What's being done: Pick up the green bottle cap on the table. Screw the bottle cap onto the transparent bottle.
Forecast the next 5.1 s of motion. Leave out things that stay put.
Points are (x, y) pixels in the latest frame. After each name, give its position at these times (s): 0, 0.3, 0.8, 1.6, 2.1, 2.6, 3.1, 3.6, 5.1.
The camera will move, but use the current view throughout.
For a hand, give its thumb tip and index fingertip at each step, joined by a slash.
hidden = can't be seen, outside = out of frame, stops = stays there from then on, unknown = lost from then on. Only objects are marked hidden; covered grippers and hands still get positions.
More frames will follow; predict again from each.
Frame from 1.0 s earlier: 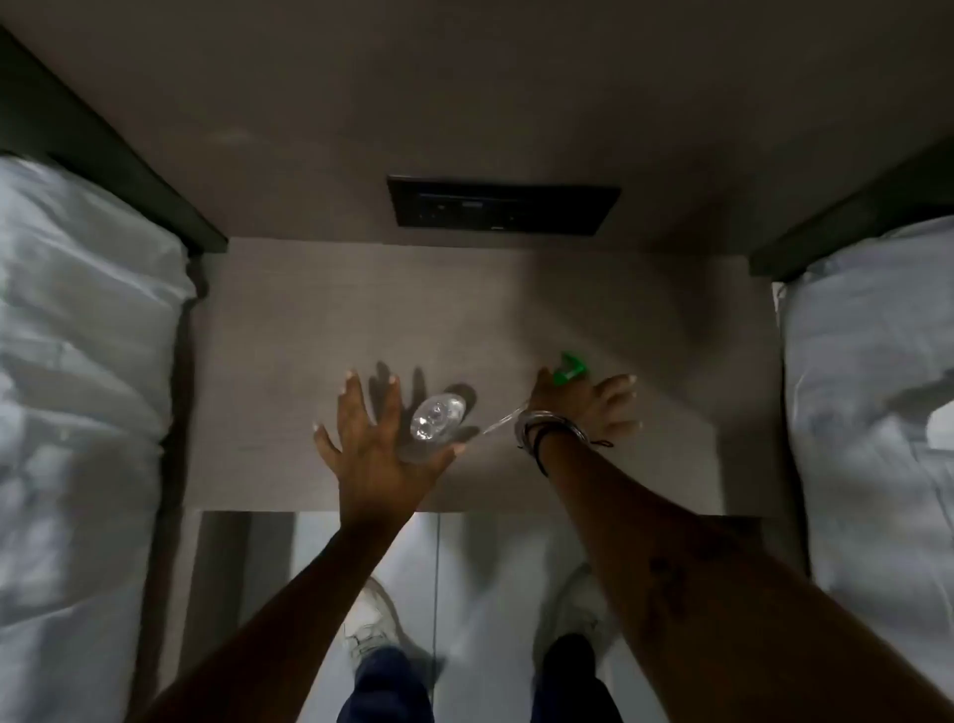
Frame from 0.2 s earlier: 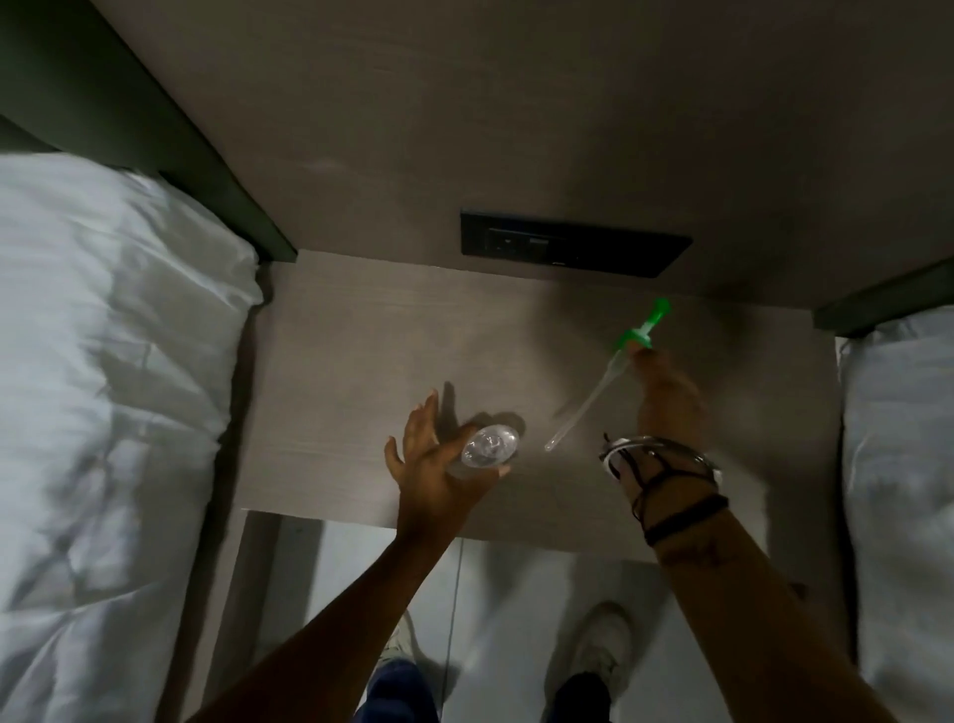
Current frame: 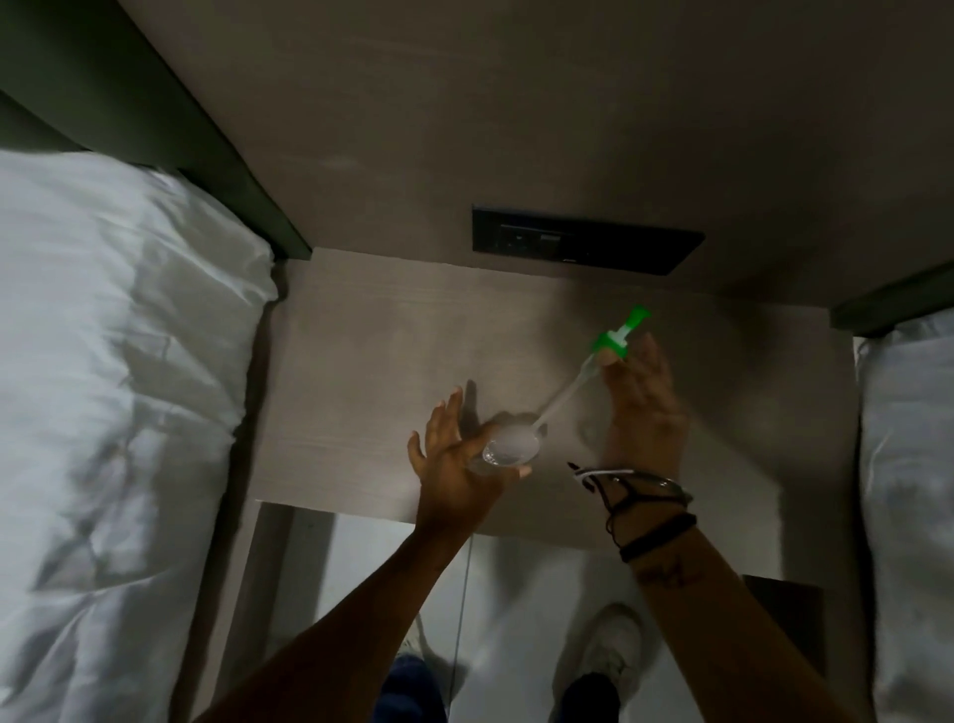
green pump cap with tube: (616, 338) (584, 357) (551, 404) (521, 447) (528, 437) (528, 449) (532, 453) (521, 452) (527, 457)
right hand: (600, 354)/(595, 335) (564, 380)/(578, 360) (535, 431)/(556, 397) (516, 472)/(529, 412) (492, 466)/(522, 428) (488, 466)/(509, 416) (496, 465)/(526, 432) (505, 465)/(524, 405) (488, 463)/(522, 436)

